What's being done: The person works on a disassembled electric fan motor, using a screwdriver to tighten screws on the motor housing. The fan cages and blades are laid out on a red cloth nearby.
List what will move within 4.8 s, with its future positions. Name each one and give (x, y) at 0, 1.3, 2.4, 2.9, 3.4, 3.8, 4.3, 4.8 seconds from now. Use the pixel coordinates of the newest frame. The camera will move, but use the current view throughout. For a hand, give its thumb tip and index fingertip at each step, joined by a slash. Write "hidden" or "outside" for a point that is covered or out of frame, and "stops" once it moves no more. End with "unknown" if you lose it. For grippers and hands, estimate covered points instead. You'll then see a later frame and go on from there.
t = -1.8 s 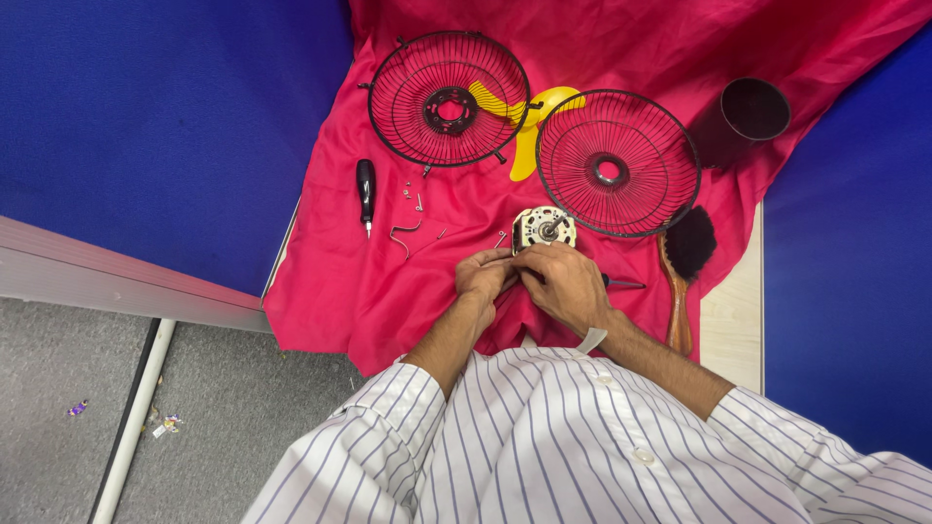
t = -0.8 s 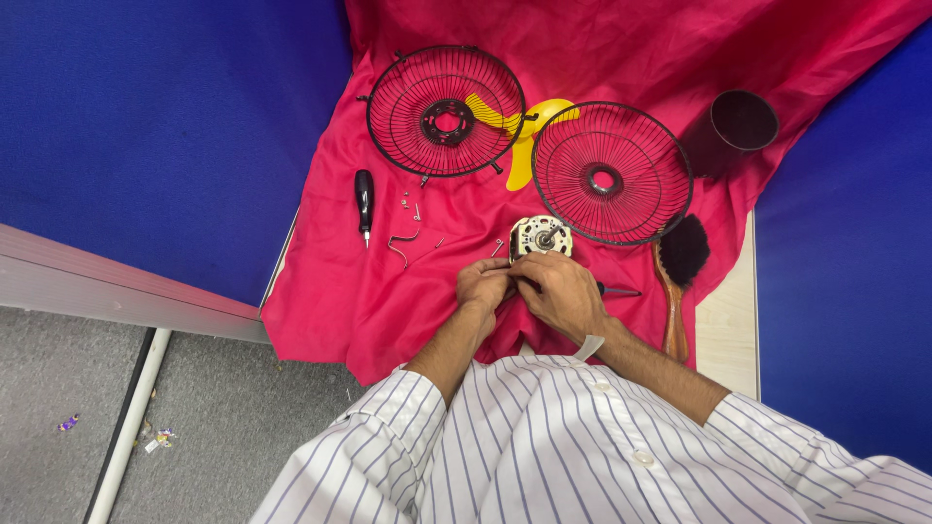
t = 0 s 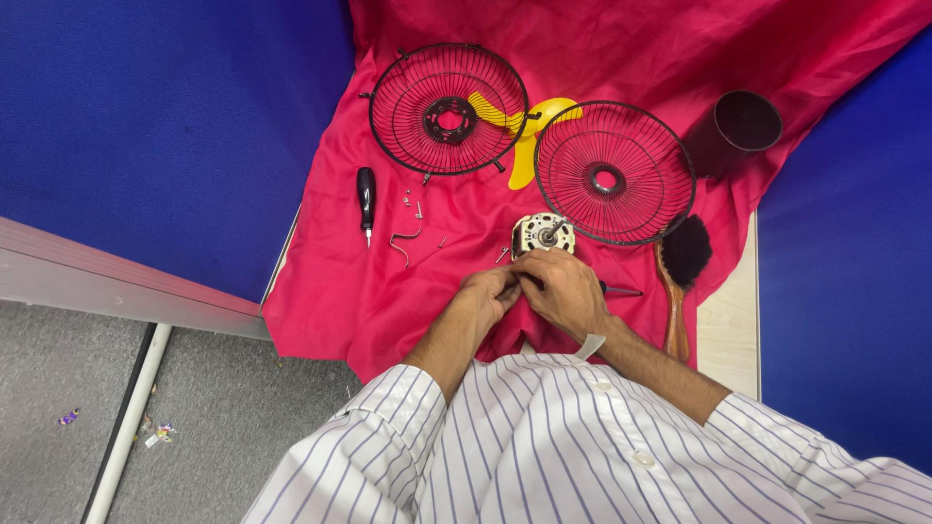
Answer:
black-handled screwdriver with dark shaft: (604, 287) (606, 288) (633, 319) hidden hidden hidden (600, 241) (616, 247)
left hand: (516, 265)/(517, 265) (510, 263)/(499, 251) (517, 273)/(510, 263) (518, 274)/(515, 260) (513, 253)/(516, 262) (518, 257)/(512, 254) (515, 256)/(502, 257) (518, 258)/(501, 260)
right hand: (522, 279)/(514, 269) (524, 280)/(516, 268) (538, 283)/(526, 259) (536, 300)/(526, 269) (536, 298)/(527, 263) (537, 293)/(528, 259) (560, 217)/(550, 196) (676, 164)/(634, 158)

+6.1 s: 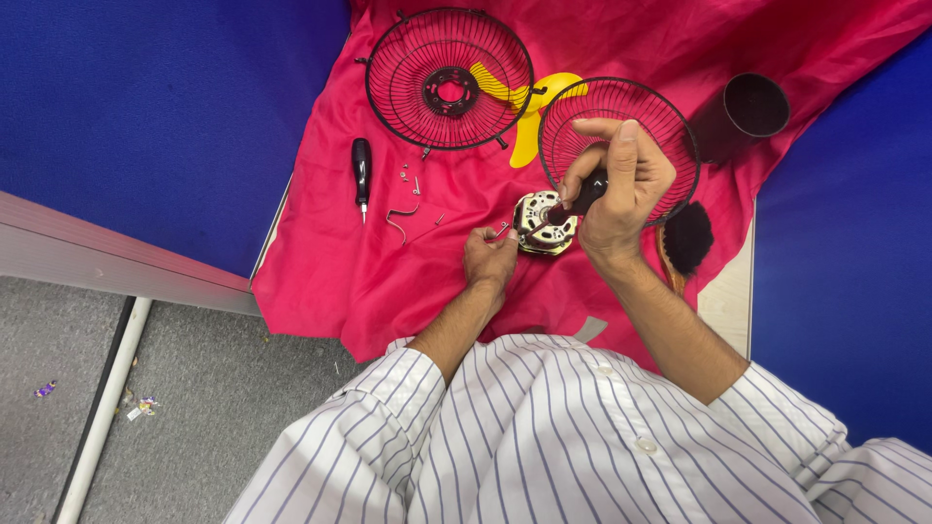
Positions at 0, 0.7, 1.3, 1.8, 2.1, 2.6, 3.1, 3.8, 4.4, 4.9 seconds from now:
black-handled screwdriver with dark shaft: (574, 204) (578, 200) (575, 201) (575, 195) (570, 194) (577, 194) (560, 188) (570, 186) stops
right hand: (632, 129)/(580, 134) (638, 128)/(585, 134) (639, 127)/(586, 135) (638, 118)/(588, 140) (606, 126)/(571, 153) (554, 191)/(576, 155) (561, 202)/(570, 141) (565, 199)/(579, 131) (543, 185)/(581, 110) (561, 199)/(580, 117)

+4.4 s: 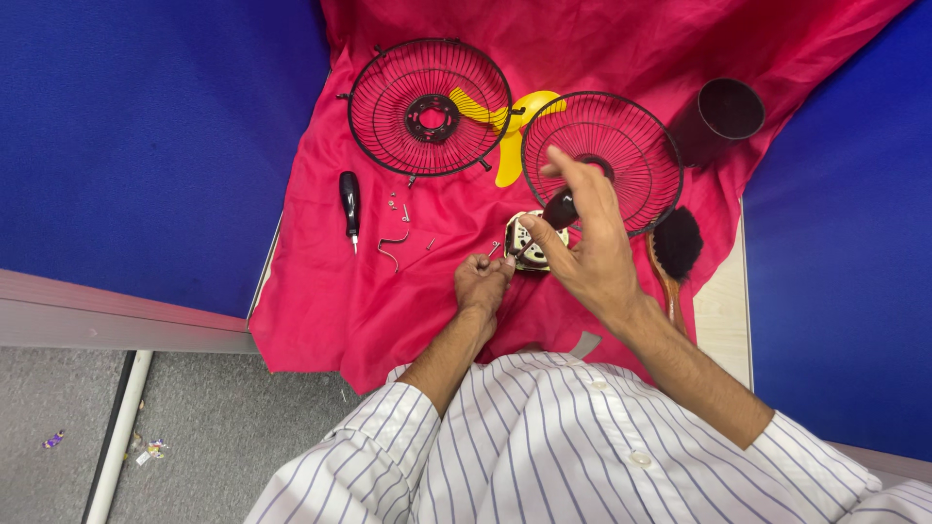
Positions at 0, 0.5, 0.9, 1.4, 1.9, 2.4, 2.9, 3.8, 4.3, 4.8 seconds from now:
right hand: (524, 219)/(552, 148) (542, 232)/(551, 154) (531, 226)/(540, 157) (526, 220)/(547, 152) (532, 235)/(523, 172) (522, 230)/(527, 178) (517, 227)/(528, 172) (528, 236)/(518, 171) (523, 218)/(541, 152) (527, 231)/(521, 168)

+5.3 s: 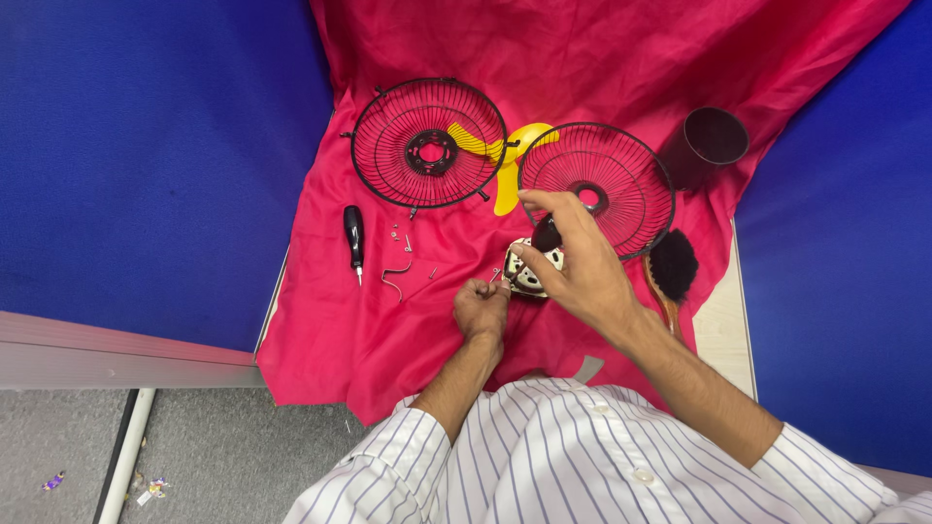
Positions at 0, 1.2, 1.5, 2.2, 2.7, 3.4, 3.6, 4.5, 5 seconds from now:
right hand: (519, 252)/(527, 197) (520, 258)/(508, 203) (515, 262)/(496, 214) (509, 266)/(495, 212) (509, 258)/(511, 190) (509, 254)/(512, 191) (509, 265)/(505, 213) (512, 251)/(512, 198) (512, 253)/(511, 194)

